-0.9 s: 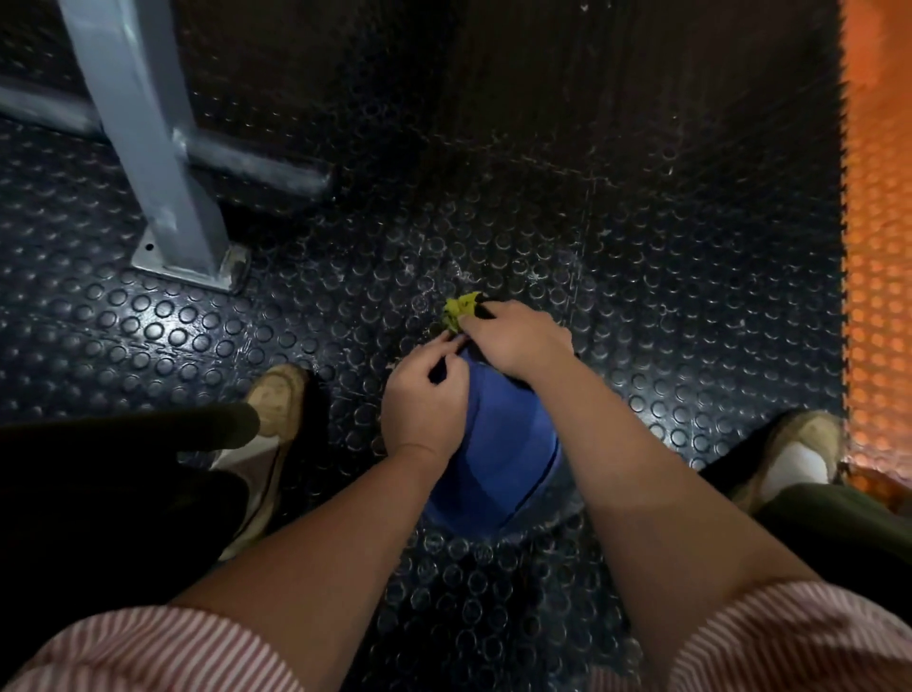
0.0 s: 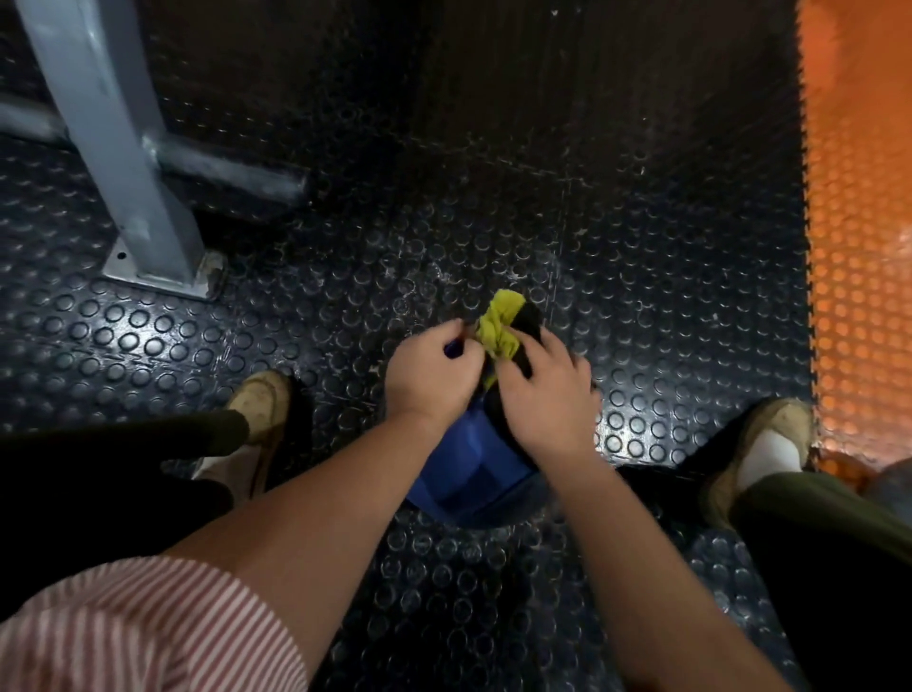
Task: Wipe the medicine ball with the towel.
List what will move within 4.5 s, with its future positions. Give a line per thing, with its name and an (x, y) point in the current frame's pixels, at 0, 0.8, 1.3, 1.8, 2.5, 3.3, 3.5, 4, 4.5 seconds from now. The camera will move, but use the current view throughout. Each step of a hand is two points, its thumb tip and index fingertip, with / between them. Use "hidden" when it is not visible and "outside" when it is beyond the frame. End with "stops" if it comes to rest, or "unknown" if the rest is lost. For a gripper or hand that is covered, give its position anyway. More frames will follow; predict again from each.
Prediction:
black and yellow towel: (509, 340) (483, 389) (584, 499) (449, 352) (556, 422) (528, 359) (471, 268) (311, 200) (241, 176)
blue and black medicine ball: (482, 435) (486, 475) (489, 467) (462, 467) (458, 420) (472, 443) stops
left hand: (470, 332)/(480, 337) (397, 382)/(407, 357) (413, 360)/(418, 347) (432, 399)/(414, 367) (392, 348)/(371, 350) (520, 311)/(506, 282) (481, 259)/(435, 215) (294, 188)/(245, 172) (228, 200)/(184, 166)
right hand: (502, 352)/(502, 321) (479, 384)/(470, 357) (585, 431)/(557, 460) (430, 367)/(434, 354) (566, 407)/(572, 404) (550, 287)/(531, 292) (499, 266)/(527, 219) (346, 206)/(359, 163) (297, 206)/(288, 164)

